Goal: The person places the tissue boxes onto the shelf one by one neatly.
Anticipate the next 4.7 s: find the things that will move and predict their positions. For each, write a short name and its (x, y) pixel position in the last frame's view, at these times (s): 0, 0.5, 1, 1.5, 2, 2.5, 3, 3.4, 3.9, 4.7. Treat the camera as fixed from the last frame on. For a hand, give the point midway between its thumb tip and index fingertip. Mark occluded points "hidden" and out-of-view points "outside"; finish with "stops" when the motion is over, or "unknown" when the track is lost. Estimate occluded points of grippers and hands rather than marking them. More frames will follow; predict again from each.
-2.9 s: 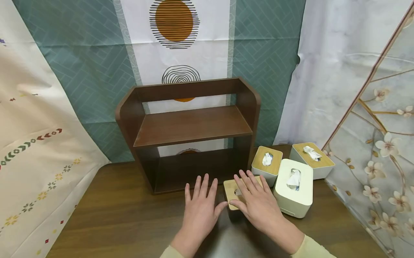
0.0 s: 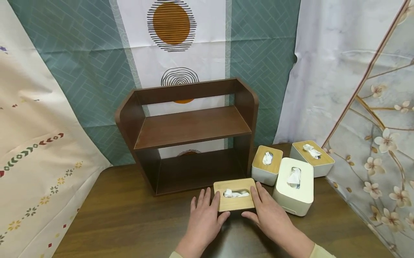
black tissue box with wooden lid: (236, 196) (236, 196) (233, 194) (223, 189) (210, 183) (198, 179) (189, 176) (185, 174) stops
left hand: (222, 203) (222, 204) (220, 202) (209, 197) (196, 193) (185, 188) (176, 183) (173, 181) (172, 180) (170, 182)
right hand: (246, 201) (246, 200) (243, 197) (232, 192) (218, 185) (205, 180) (196, 176) (192, 175) (191, 174) (195, 178)

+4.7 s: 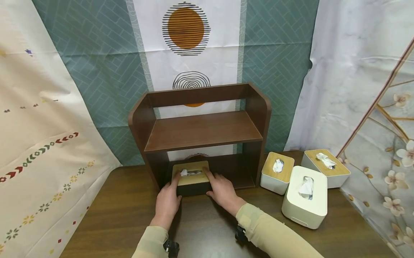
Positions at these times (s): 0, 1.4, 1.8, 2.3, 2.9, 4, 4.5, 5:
left hand: (178, 185) (179, 186) (190, 186) (214, 192) (247, 203) (307, 240) (311, 241) (312, 240)
right hand: (203, 182) (207, 183) (220, 187) (247, 185) (281, 177) (313, 179) stops

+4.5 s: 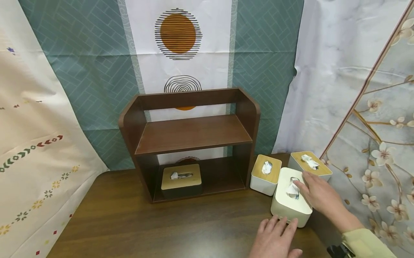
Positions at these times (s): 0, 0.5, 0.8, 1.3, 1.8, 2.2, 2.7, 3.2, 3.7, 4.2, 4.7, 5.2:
cream tissue box: (292, 196) (291, 197) (290, 200) (289, 202) (287, 206) (281, 206) (272, 206) (265, 206) (265, 206) (262, 206) (250, 201) (238, 194)
left hand: (299, 238) (299, 237) (297, 235) (293, 234) (284, 229) (274, 224) (260, 218) (248, 211) (248, 211) (245, 212) (230, 208) (219, 202)
right hand: (298, 176) (299, 177) (300, 178) (300, 180) (301, 188) (297, 192) (291, 199) (285, 199) (281, 207) (278, 207) (265, 202) (252, 196)

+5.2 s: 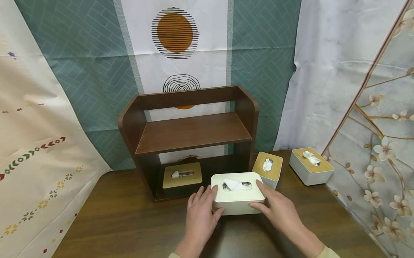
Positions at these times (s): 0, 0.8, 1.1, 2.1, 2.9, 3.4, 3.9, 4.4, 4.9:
cream tissue box: (237, 192) (228, 187) (226, 186) (221, 178) (221, 174) (221, 172) stops
left hand: (219, 200) (210, 194) (208, 193) (205, 186) (205, 180) stops
right hand: (252, 194) (242, 188) (239, 188) (234, 181) (241, 181) (240, 179) (241, 181) (239, 185) (239, 185)

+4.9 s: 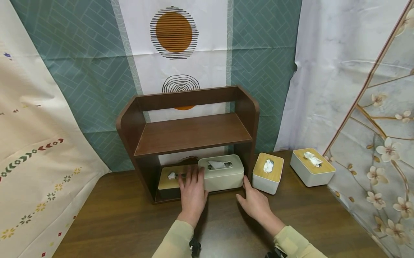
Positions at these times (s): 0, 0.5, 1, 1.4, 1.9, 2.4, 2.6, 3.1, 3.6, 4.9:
small white tissue box with wooden lid: (268, 172) (268, 172) (268, 172) (268, 172) (268, 172) (268, 172) (267, 172) (267, 172) (269, 176) (269, 190)
left hand: (204, 180) (207, 180) (224, 186) (242, 192) (265, 195) (277, 194) (277, 192) (277, 192) (278, 196) (270, 206)
right hand: (240, 186) (245, 189) (259, 188) (269, 181) (278, 167) (276, 163) (275, 163) (274, 161) (276, 165) (281, 184)

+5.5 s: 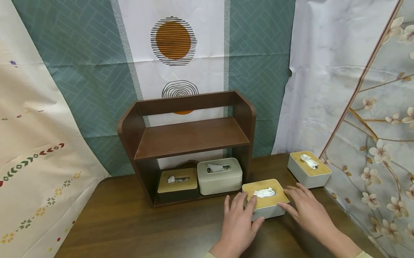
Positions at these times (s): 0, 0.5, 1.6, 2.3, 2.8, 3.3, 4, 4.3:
small white tissue box with wooden lid: (265, 199) (265, 198) (255, 189) (243, 173) (236, 165) (231, 154) (222, 140) (220, 134)
left hand: (259, 209) (256, 208) (240, 196) (225, 184) (218, 176) (212, 167) (204, 150) (202, 143)
right hand: (279, 198) (275, 199) (268, 191) (257, 175) (252, 165) (245, 155) (235, 137) (232, 131)

